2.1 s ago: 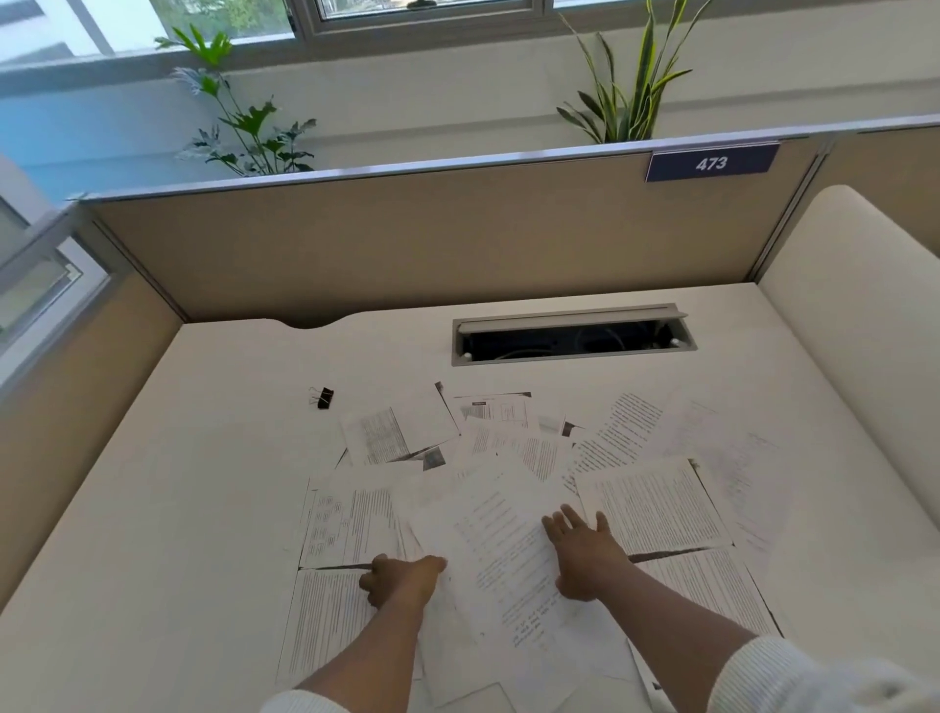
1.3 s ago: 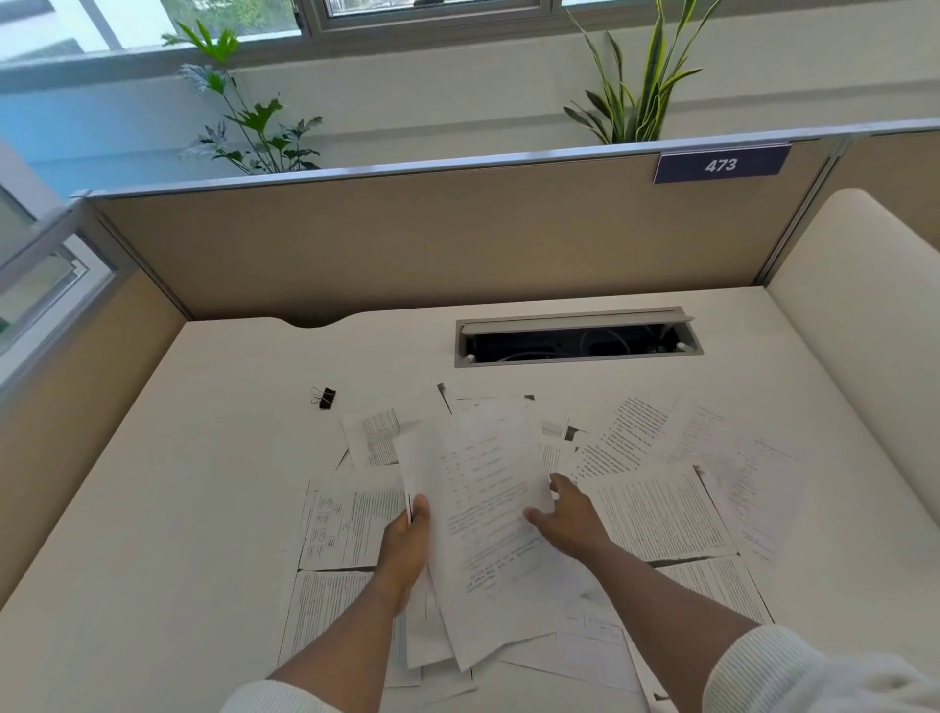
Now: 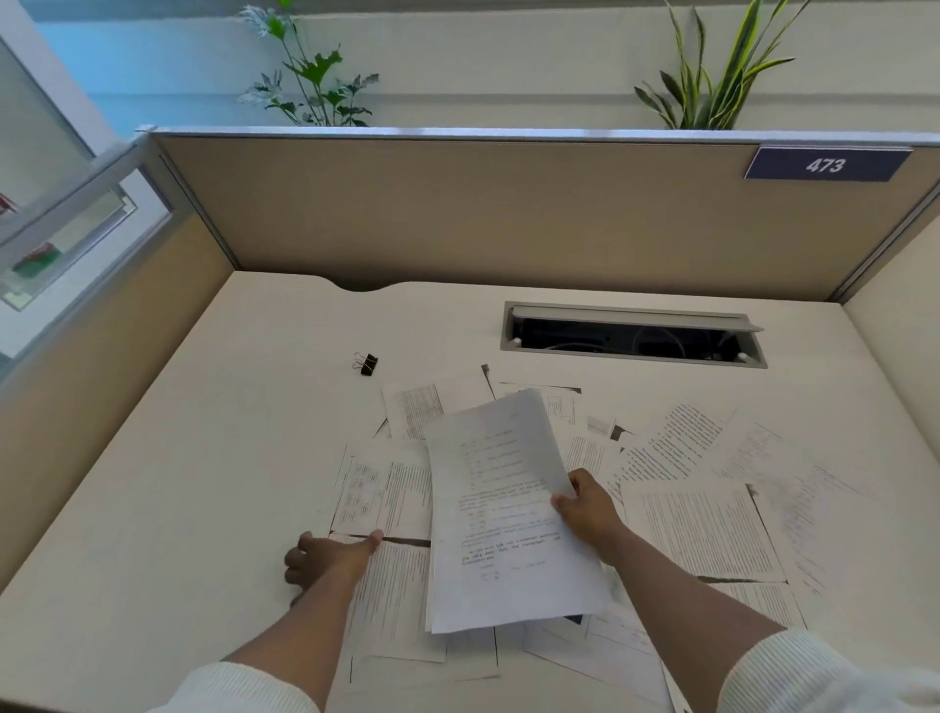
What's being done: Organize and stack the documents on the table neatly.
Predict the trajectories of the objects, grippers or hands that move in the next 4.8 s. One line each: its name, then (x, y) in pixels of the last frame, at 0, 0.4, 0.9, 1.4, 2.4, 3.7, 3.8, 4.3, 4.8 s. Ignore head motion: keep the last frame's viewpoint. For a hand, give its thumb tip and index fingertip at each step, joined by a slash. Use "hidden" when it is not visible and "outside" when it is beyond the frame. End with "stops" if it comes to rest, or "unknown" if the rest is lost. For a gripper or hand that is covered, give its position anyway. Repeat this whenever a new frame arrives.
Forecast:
stack of paper documents: (507, 512) (507, 516) (490, 485) (488, 482) (537, 486) (545, 474) (559, 489) (513, 454) (533, 388)
annotated photocopied sheets: (389, 541) (382, 541) (385, 494) hidden hidden hidden hidden hidden hidden
photocopied sheets with dark table: (417, 412) (417, 412) (417, 412) (417, 412) (437, 441) (456, 363) (482, 389) (510, 434) (535, 386)
left hand: (381, 536)/(308, 546) (377, 551)/(318, 561) (364, 491)/(367, 485) (429, 481)/(441, 479) (453, 480)/(386, 487) (417, 384)/(417, 379) (440, 401)/(440, 394) (485, 424)/(466, 412) (494, 392)/(488, 377)
right hand: (558, 495)/(559, 489) (561, 502)/(552, 489) (555, 496)/(546, 475) (548, 486)/(539, 464) (600, 491)/(590, 472) (608, 483)/(604, 464) (603, 478)/(594, 454) (574, 456)/(572, 437) (560, 416)/(566, 397)

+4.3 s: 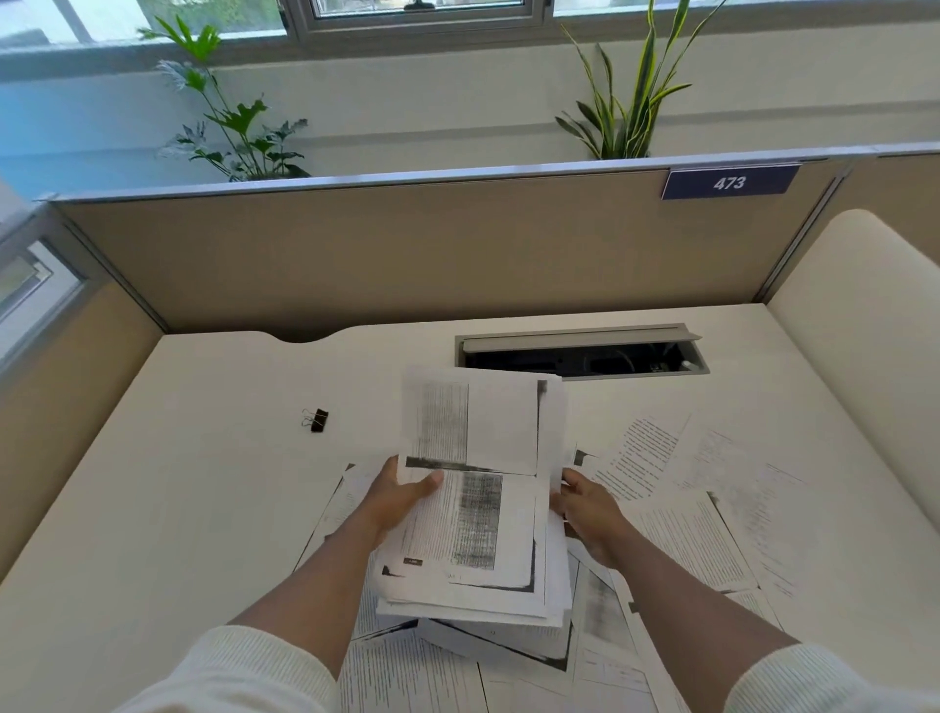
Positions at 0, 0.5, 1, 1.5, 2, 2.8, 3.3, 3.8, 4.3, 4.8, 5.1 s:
stack of paper documents: (477, 500) (489, 430) (486, 434) (519, 449) (565, 477) (584, 492) (583, 491) (565, 498) (521, 465) (525, 411) (518, 418)
photocopied sheets with dark table: (470, 482) (490, 430) (487, 434) (521, 448) (571, 472) (593, 484) (591, 486) (573, 494) hidden hidden hidden
photocopied text sheets: (502, 639) (502, 639) (502, 639) (502, 639) (502, 639) (546, 495) (539, 414) (547, 388) (581, 421) (591, 390) (584, 403)
left hand: (445, 472)/(425, 460) (450, 438)/(442, 423) (455, 455)/(447, 434) (428, 449)/(433, 455) (498, 531)/(427, 508) (481, 533)/(445, 519) (422, 423)/(422, 450) (436, 379)/(451, 404) (479, 447)/(478, 427) (482, 411)/(477, 391) (491, 406)/(478, 382)
right hand: (540, 492)/(535, 472) (520, 454)/(524, 433) (533, 464)/(533, 438) (583, 455)/(571, 441) (633, 493)/(624, 461) (643, 506)/(634, 484) (640, 501)/(643, 487) (610, 499)/(608, 470) (584, 468)/(571, 464) (559, 443)/(558, 420) (552, 434)/(555, 406)

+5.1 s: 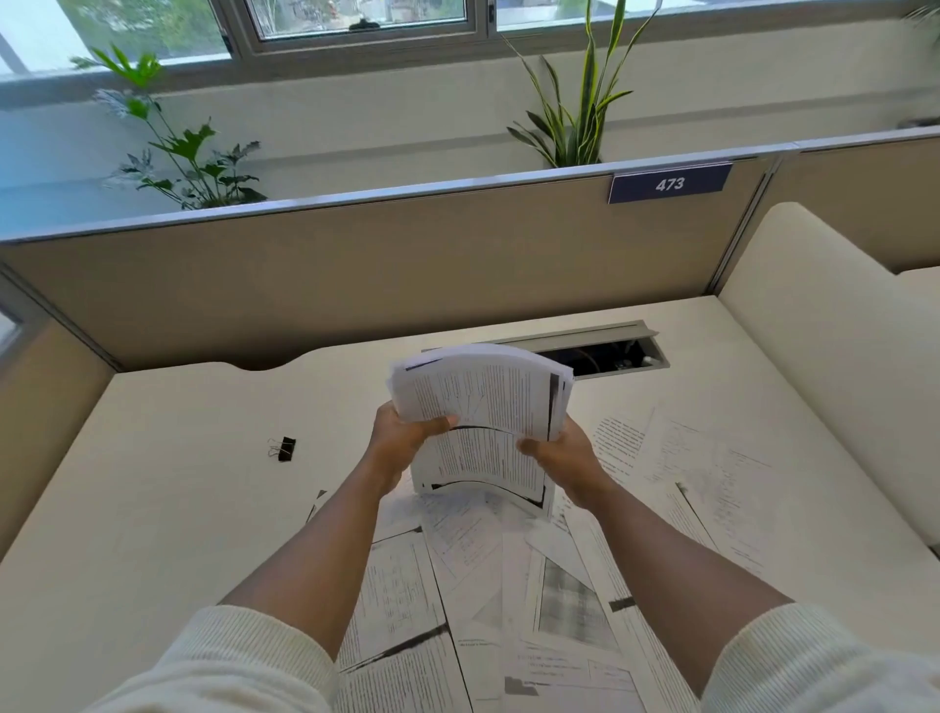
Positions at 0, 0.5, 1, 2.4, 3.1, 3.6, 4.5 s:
stack of paper documents: (483, 429) (480, 434) (483, 442) (498, 525) (514, 529) (513, 529) (475, 508)
photocopied text sheets: (483, 429) (480, 434) (483, 443) (498, 526) (514, 531) (514, 532) hidden
photocopied book pages: (397, 644) (397, 644) (397, 644) (380, 674) (346, 559) (359, 494) (476, 518)
left hand: (455, 420)/(441, 396) (456, 433)/(446, 412) (420, 428)/(413, 421) (389, 670)/(300, 671) (282, 523)/(282, 521) (295, 464)/(300, 464) (422, 487)/(388, 465)
right hand: (518, 442)/(519, 413) (533, 467)/(520, 431) (541, 439)/(529, 430) (557, 530)/(544, 504) (581, 533)/(565, 501) (578, 537)/(562, 501) (537, 501)/(523, 479)

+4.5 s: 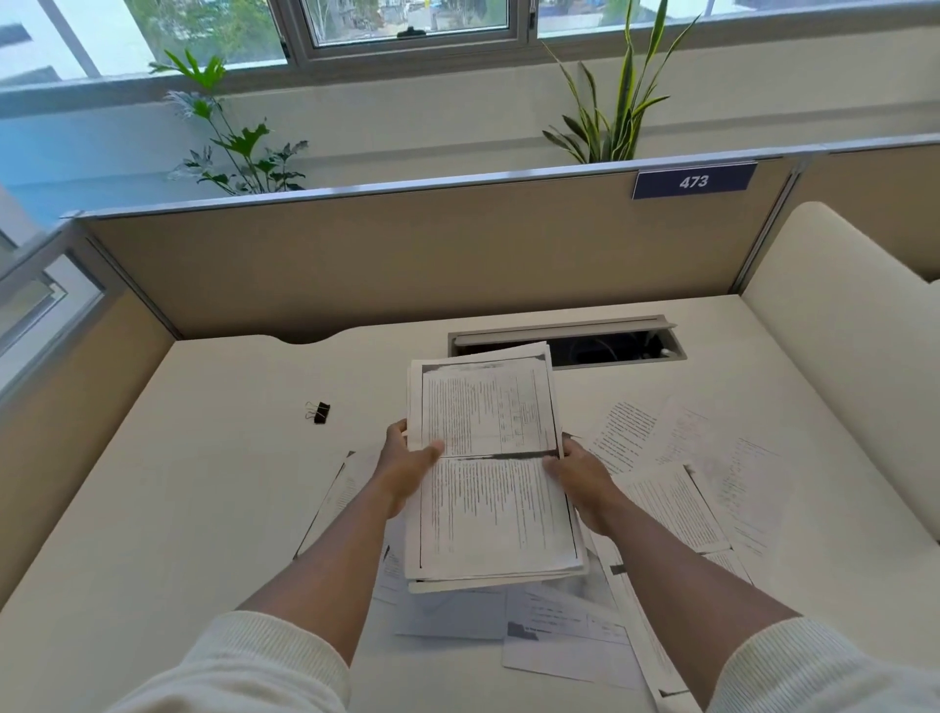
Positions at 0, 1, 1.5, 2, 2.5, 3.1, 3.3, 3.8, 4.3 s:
stack of paper documents: (489, 466) (524, 461) (528, 470) (546, 474) (531, 480) (498, 466) (499, 466) (526, 467) (532, 464)
photocopied book pages: (489, 463) (523, 454) (526, 462) (545, 467) (530, 475) hidden hidden hidden hidden
handwritten two-column sheet: (374, 485) (374, 485) (418, 473) (392, 407) (430, 396) (491, 440) (494, 439) (521, 443) (526, 439)
printed sheets with diagrams: (448, 610) (448, 610) (448, 610) (448, 610) (448, 610) (448, 610) (448, 610) (448, 610) (448, 535)
left hand: (442, 443)/(413, 424) (436, 495)/(368, 525) (432, 506)/(391, 512) (351, 429)/(351, 434) (387, 411)/(391, 412) (454, 443)/(432, 433) (460, 445)/(440, 433) (439, 476)/(398, 482) (461, 495)/(388, 501)
right hand: (546, 461)/(535, 444) (574, 459)/(565, 441) (578, 468)/(569, 448) (597, 471)/(587, 449) (576, 467)/(562, 446) (550, 441)/(538, 440) (548, 424)/(528, 439) (571, 469)/(562, 446) (578, 469)/(572, 447)

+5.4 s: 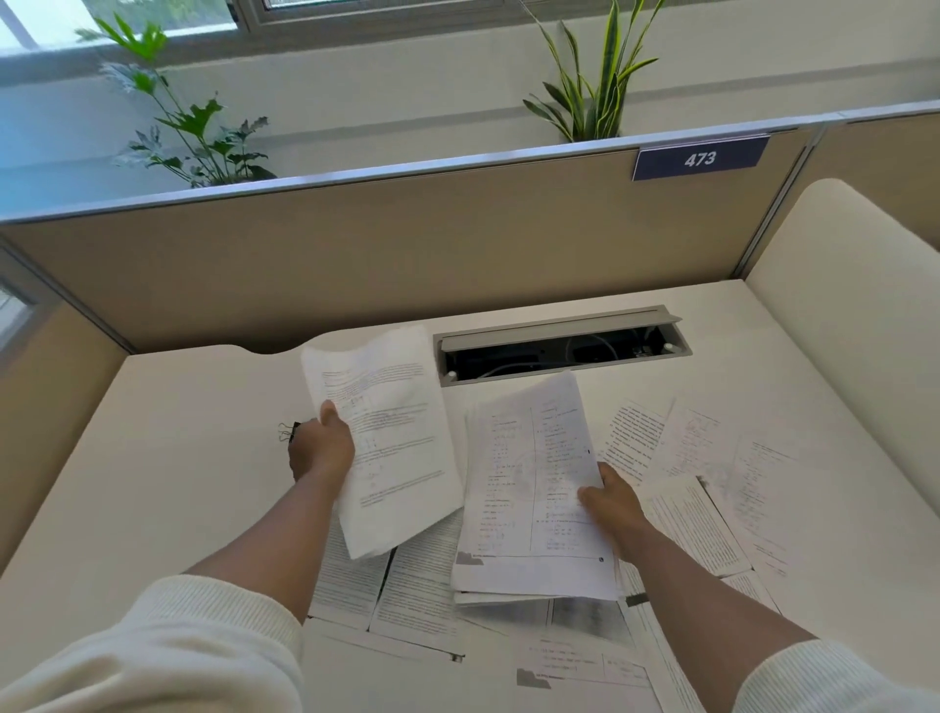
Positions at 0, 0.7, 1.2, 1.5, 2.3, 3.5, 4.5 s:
stack of paper documents: (533, 490) (497, 484) (483, 471) (485, 421) (478, 426) (513, 455) (539, 472)
handwritten two-column sheet: (533, 490) (556, 452) hidden hidden hidden hidden hidden
printed sheets with diagrams: (385, 438) (453, 487) (471, 476) (479, 434) (467, 436) (493, 454) (527, 474)
dark-bordered photocopied sheets: (386, 581) (386, 581) (386, 581) (386, 581) (386, 581) (386, 562) (376, 388)
left hand: (323, 403)/(334, 440) (423, 420)/(423, 438) (449, 454)/(445, 435) (450, 419)/(441, 402) (448, 405)/(445, 390) (330, 534)/(311, 562) (330, 345)/(323, 343)
right hand: (585, 497)/(574, 470) (557, 488)/(548, 459) (552, 438)/(529, 452) (521, 443)/(525, 418) (541, 442)/(524, 424) (565, 454)/(557, 440) (589, 470)/(583, 449)

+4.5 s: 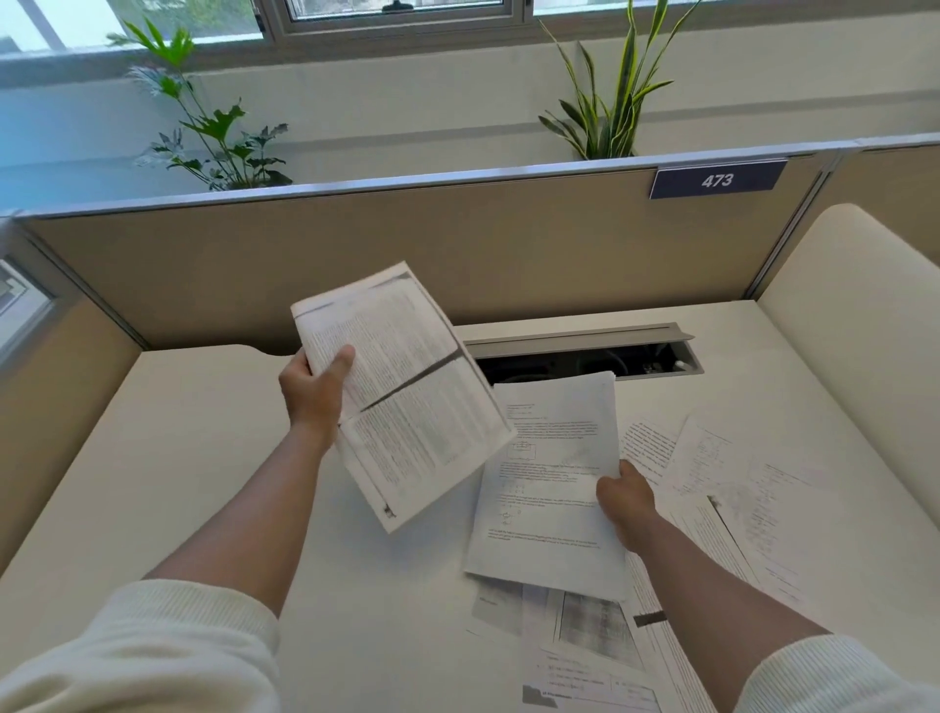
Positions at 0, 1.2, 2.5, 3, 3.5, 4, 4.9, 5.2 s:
stack of paper documents: (549, 485) (479, 468) (461, 423) (469, 430) (494, 460) (542, 498) (605, 540) (599, 537)
dark-bordered photocopied sheets: (402, 394) (479, 469) (460, 424) (473, 432) (509, 462) (576, 499) (673, 541) (668, 537)
photocopied two-page sheet: (658, 617) (658, 617) (658, 617) (658, 617) (658, 617) (658, 617) (726, 633) (730, 614)
left hand: (348, 349)/(342, 347) (440, 411)/(427, 404) (441, 424)/(429, 394) (432, 423)/(431, 414) (464, 444)/(458, 428) (516, 477)/(506, 462) (580, 513)/(566, 497) (575, 513)/(561, 497)
right hand: (600, 484)/(594, 463) (541, 412)/(508, 430) (516, 443)/(505, 411) (533, 427)/(523, 416) (553, 440)/(545, 435) (641, 502)/(646, 491) (714, 588)/(781, 576) (728, 556)/(753, 563)

